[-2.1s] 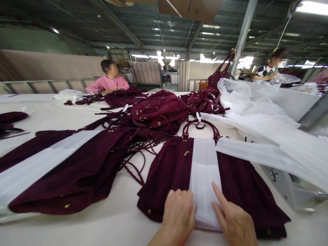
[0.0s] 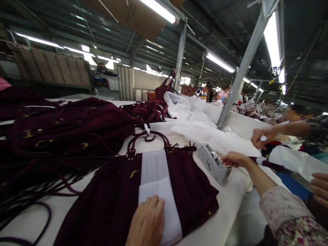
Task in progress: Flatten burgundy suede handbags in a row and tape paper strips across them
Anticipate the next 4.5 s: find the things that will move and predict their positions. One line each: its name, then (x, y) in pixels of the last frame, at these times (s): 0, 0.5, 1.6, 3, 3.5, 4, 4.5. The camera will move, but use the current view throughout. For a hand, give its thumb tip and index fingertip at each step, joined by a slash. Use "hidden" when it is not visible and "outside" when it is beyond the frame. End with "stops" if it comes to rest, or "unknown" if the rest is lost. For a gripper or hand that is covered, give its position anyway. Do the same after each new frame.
clear tape piece: hidden hidden (164, 181) (167, 196) (166, 187) (166, 188) (165, 180)
left hand: (155, 211)/(162, 212) (158, 213)/(167, 205) (169, 220)/(172, 209) (170, 205)/(168, 204) (171, 207)/(169, 212) (168, 208)/(172, 200) (168, 206)/(171, 197)
right hand: (221, 159)/(224, 164) (235, 191)/(240, 196) (164, 179)/(167, 180) (169, 192)/(172, 192) (170, 179)/(173, 183) (167, 182)/(170, 185) (168, 176)/(172, 167)

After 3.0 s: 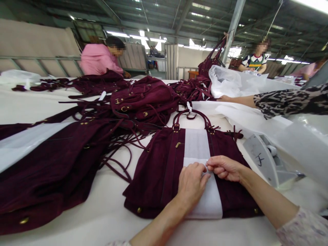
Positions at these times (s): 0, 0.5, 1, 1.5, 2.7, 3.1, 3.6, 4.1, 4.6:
clear tape piece: (207, 167) (207, 159) (205, 160) (205, 153) (205, 153) hidden hidden hidden hidden
clear tape piece: hidden hidden hidden hidden hidden (191, 170) (188, 161) (190, 157) hidden
left hand: (208, 175)/(206, 174) (209, 178)/(206, 180) (206, 177)/(209, 172) (205, 175)/(208, 169) (197, 174)/(198, 174) (203, 191)/(200, 180) (203, 190)/(199, 180) (203, 191)/(200, 178) (195, 207)/(190, 199)
right hand: (208, 165)/(210, 166) (210, 153)/(212, 158) (206, 155)/(207, 159) (206, 150)/(210, 143) (298, 195)/(307, 205) (195, 165)/(197, 168) (187, 157)/(189, 162) (192, 150)/(195, 149) (173, 157)/(170, 156)

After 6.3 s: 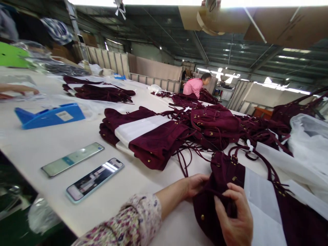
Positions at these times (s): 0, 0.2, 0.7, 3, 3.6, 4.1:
burgundy suede handbag: (260, 208) (260, 205) (253, 208) (251, 189) (251, 190) (246, 189)
white paper strip: (263, 208) (262, 205) (255, 208) (255, 189) (255, 189) (253, 191)
left hand: (215, 179)/(220, 186) (218, 189)/(220, 190) (200, 175)/(202, 172) outside outside outside
right hand: (219, 199)/(223, 199) (219, 201)/(224, 201) (207, 199)/(200, 186) unknown

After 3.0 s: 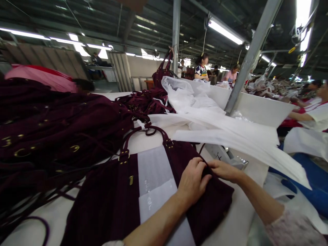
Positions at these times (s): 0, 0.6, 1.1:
left hand: (210, 176)/(209, 171) (215, 181)/(218, 176) (229, 215)/(228, 189)

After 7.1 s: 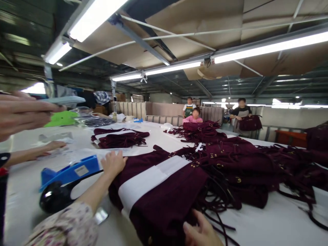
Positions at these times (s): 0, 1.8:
burgundy suede handbag: (160, 186) (158, 178)
white paper strip: (153, 178) (155, 169)
right hand: (181, 222)/(184, 213) outside/(315, 187)

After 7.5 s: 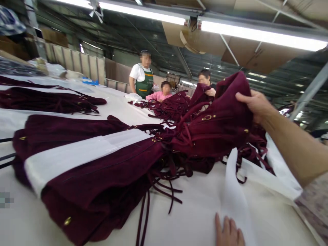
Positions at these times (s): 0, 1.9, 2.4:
white paper strip: (235, 205) (243, 228) outside
left hand: (249, 245)/(248, 230) outside/(239, 219) unknown

